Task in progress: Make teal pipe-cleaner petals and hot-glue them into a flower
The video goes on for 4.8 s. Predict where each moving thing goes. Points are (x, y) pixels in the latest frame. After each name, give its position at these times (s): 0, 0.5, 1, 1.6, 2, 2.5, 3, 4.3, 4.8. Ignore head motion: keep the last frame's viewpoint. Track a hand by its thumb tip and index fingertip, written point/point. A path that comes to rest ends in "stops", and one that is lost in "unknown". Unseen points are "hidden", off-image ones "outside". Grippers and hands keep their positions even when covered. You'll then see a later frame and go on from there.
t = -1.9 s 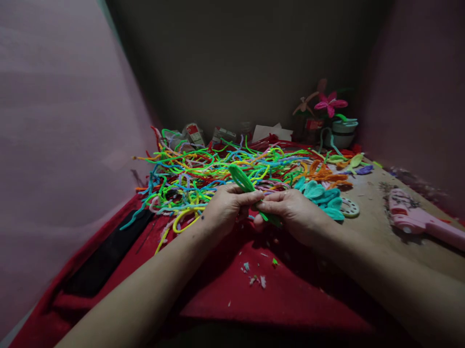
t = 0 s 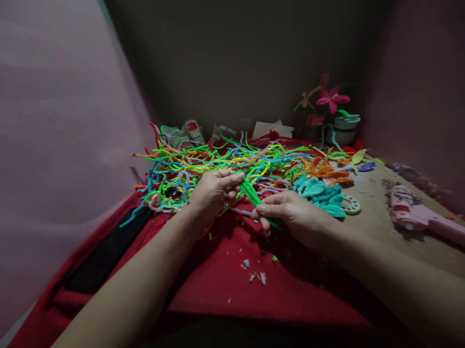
green pipe-cleaner leaf: (254, 195) (259, 206) (260, 207) (262, 201) (260, 203) (259, 201) (257, 198) (249, 190) (251, 185)
left hand: (246, 176)/(238, 183) (257, 182)/(249, 194) (256, 181)/(244, 194) (261, 185)/(259, 188) (260, 185)/(250, 197) (258, 184)/(247, 194) (261, 189)/(250, 200) (249, 175)/(241, 183) (250, 172)/(245, 179)
right hand: (255, 210)/(259, 225) (253, 213)/(258, 220) (254, 202)/(251, 209) (258, 203)/(259, 211) (257, 210)/(256, 215) (258, 210)/(255, 216) (257, 208)/(253, 215) (254, 204)/(254, 212) (257, 199)/(258, 207)

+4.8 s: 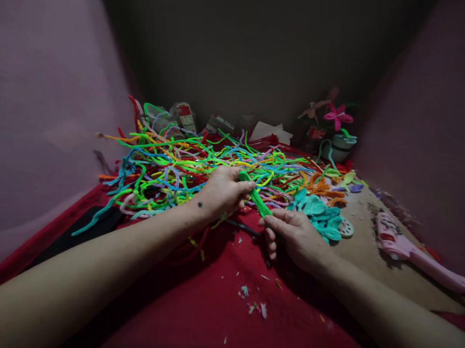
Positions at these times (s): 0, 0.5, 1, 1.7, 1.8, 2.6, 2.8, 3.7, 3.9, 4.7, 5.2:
green pipe-cleaner leaf: (258, 201) (271, 222) (275, 232) (266, 212) (266, 211) (268, 226) (275, 218) (271, 226) (270, 231) (257, 199) (259, 202)
left hand: (258, 186)/(252, 194) (268, 223)/(269, 229) (259, 231)/(257, 246) (263, 217)/(259, 226) (264, 216)/(260, 225) (253, 232)/(253, 243) (270, 222)/(271, 231) (254, 222)/(257, 230) (256, 224)/(259, 230) (279, 216)/(276, 223) (276, 213)/(273, 210)
right hand: (264, 219)/(262, 227) (266, 230)/(274, 243) (272, 229)/(283, 245) (283, 210)/(282, 203) (281, 212)/(281, 208) (275, 219)/(273, 226) (281, 223)/(287, 225) (279, 219)/(270, 225) (271, 230)/(273, 249) (271, 227)/(265, 239) (267, 227)/(263, 235)

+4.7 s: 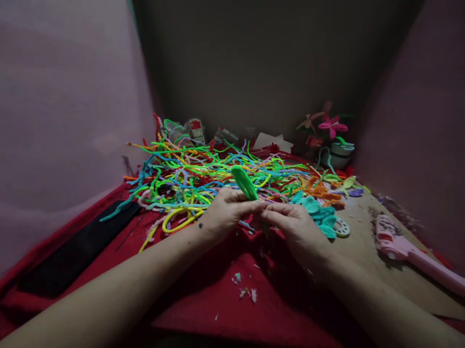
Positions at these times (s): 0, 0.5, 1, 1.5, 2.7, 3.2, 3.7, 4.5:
green pipe-cleaner leaf: (248, 190) (248, 192) (251, 201) (247, 196) (331, 209) stops
left hand: (267, 205)/(266, 213) (265, 203)/(264, 202) (257, 190)/(252, 196) (250, 179)/(244, 184) (295, 198)/(292, 202) (271, 189)/(269, 192) (268, 181)/(264, 179) (268, 184)/(271, 183)
right hand: (261, 215)/(256, 226) (258, 216)/(254, 223) (254, 221)/(259, 232) (255, 216)/(261, 226) (242, 265)/(252, 283) (265, 211)/(262, 221) (274, 202)/(267, 188) (276, 192)/(279, 190)

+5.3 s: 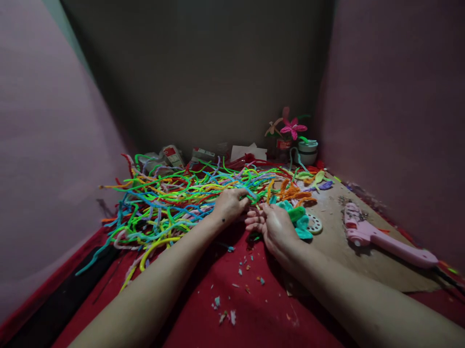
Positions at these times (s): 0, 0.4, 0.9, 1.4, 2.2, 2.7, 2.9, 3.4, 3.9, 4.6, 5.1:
pair of green pipe cleaners: hidden hidden (241, 195) (258, 195) (284, 169) (245, 197) (246, 201) (238, 206) (247, 205) (259, 197) (242, 212)
left hand: (245, 200)/(245, 203) (244, 197)/(245, 196) (244, 195)/(243, 191) (256, 206)/(257, 209) (248, 192)/(250, 181) (231, 201)/(235, 198) (235, 206)/(239, 200) (212, 191)/(216, 191) (237, 225)/(245, 213) (242, 242)/(258, 231) (241, 211)/(243, 218)
right hand: (261, 205)/(261, 205) (261, 206)/(259, 204) (252, 201)/(257, 196) (252, 197)/(249, 198) (300, 159)/(293, 163) (245, 199)/(246, 200) (244, 207)/(246, 201) (252, 196)/(253, 205) (252, 196)/(258, 200) (257, 197)/(264, 190) (243, 213)/(248, 205)

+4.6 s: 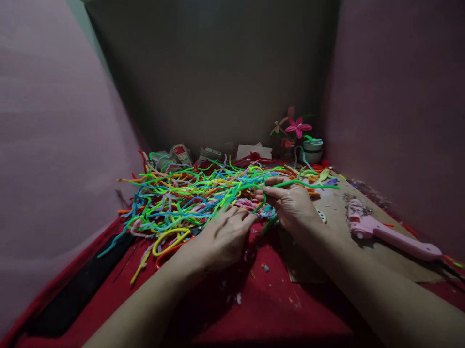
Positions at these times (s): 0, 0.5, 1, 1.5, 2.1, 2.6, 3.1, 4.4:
pair of green pipe cleaners: (264, 189) (249, 202) (250, 206) (256, 211) (253, 198) (265, 185) (260, 192) (276, 181)
left hand: (248, 231)/(263, 221) (248, 201)/(250, 208) (249, 208)/(247, 202) (258, 215)/(261, 212) (241, 194)/(245, 197) (260, 214)/(265, 220) (269, 228)/(264, 234) (281, 237)/(276, 251)
right hand: (262, 189)/(269, 182) (250, 202)/(254, 196) (245, 215)/(240, 211) (247, 223)/(246, 230) (247, 201)/(244, 210) (259, 186)/(256, 191) (256, 190)/(254, 194) (271, 181)/(277, 183)

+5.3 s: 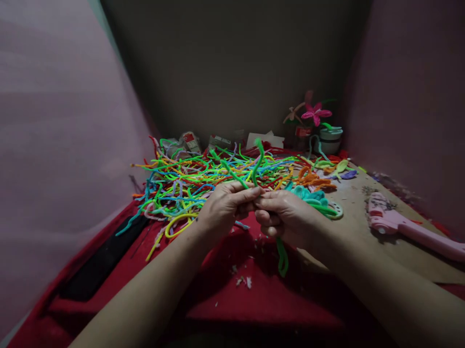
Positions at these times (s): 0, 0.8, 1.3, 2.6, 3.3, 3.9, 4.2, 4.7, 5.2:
pair of green pipe cleaners: (260, 193) (243, 201) (248, 200) (231, 184) (243, 185) (252, 190) (255, 191) (257, 190) (254, 204)
left hand: (261, 189)/(258, 199) (222, 163)/(214, 173) (228, 165)/(228, 173) (236, 173)/(232, 181) (249, 181)/(248, 190) (253, 184)/(247, 187) (254, 184)/(249, 193) (256, 194)/(258, 198) (254, 205)/(248, 208)
right hand: (253, 201)/(256, 204) (247, 211)/(245, 220) (246, 207)/(245, 217) (247, 227)/(231, 219) (250, 198)/(246, 206) (252, 197)/(254, 202) (258, 194)/(258, 199) (261, 197)/(267, 202) (261, 209)/(261, 220)

